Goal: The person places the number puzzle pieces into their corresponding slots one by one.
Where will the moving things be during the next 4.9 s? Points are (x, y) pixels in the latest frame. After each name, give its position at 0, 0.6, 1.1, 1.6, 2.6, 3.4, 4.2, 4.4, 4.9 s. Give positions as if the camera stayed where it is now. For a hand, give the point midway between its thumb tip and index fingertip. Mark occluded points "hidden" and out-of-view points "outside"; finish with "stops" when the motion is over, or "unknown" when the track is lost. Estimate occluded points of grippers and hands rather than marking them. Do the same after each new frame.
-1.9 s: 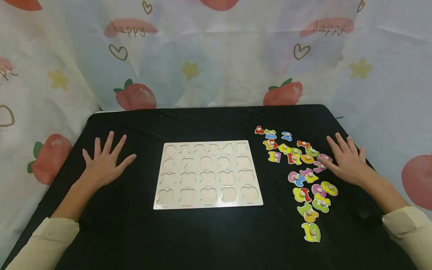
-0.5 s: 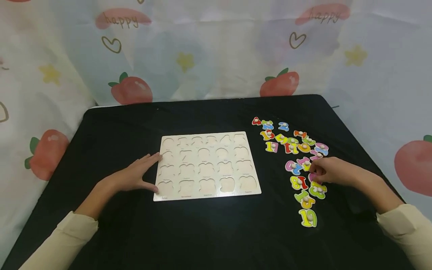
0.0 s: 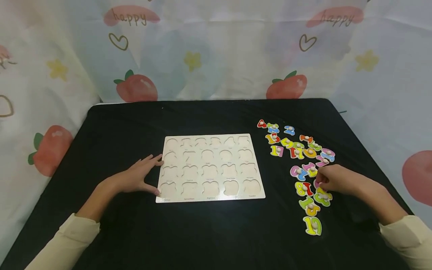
pink number 0 puzzle piece: (319, 184) (318, 176) (315, 168) (293, 154) (249, 139) (223, 139) (200, 140) (193, 141) (182, 143)
right hand: (324, 186) (323, 178) (318, 170) (299, 156) (256, 141) (230, 140) (207, 139) (200, 140) (188, 142)

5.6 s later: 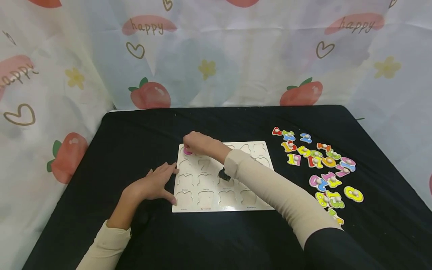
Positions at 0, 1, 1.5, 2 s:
right hand: (195, 149) (193, 151) (204, 146) unknown

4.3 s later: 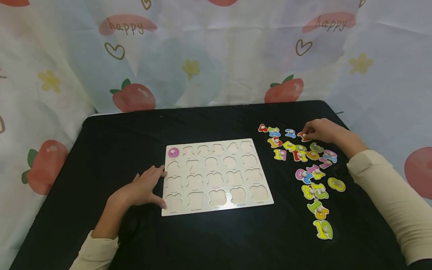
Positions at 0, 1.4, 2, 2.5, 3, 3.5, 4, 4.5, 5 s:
orange number 1 puzzle piece: (304, 137) (254, 135) (235, 143) (224, 145) (211, 148) (199, 150) (189, 151) stops
right hand: (310, 137) (260, 135) (241, 143) (231, 144) (217, 147) (205, 150) (196, 152) (194, 152) (212, 143)

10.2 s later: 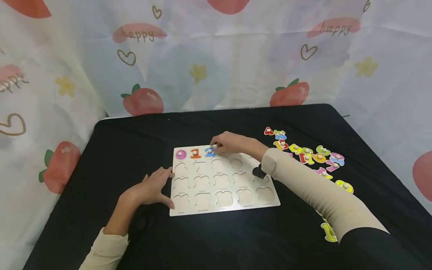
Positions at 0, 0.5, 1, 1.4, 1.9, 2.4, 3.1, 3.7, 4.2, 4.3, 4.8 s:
green number 3 puzzle piece: (323, 151) (323, 151) (323, 151) (323, 151) (323, 149) (307, 141) (262, 150) (238, 151) (229, 150) (227, 150) (225, 151)
right hand: (221, 149) (265, 137) (299, 141) (322, 147) (331, 151) (313, 140) (269, 150) (243, 151) (236, 150) (233, 150) (231, 151)

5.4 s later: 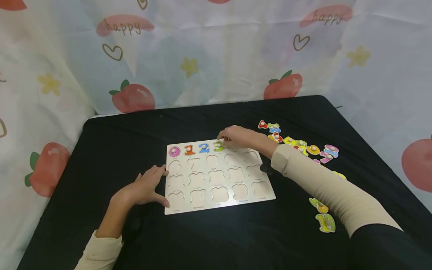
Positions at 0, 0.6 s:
right hand: (229, 143) (269, 125)

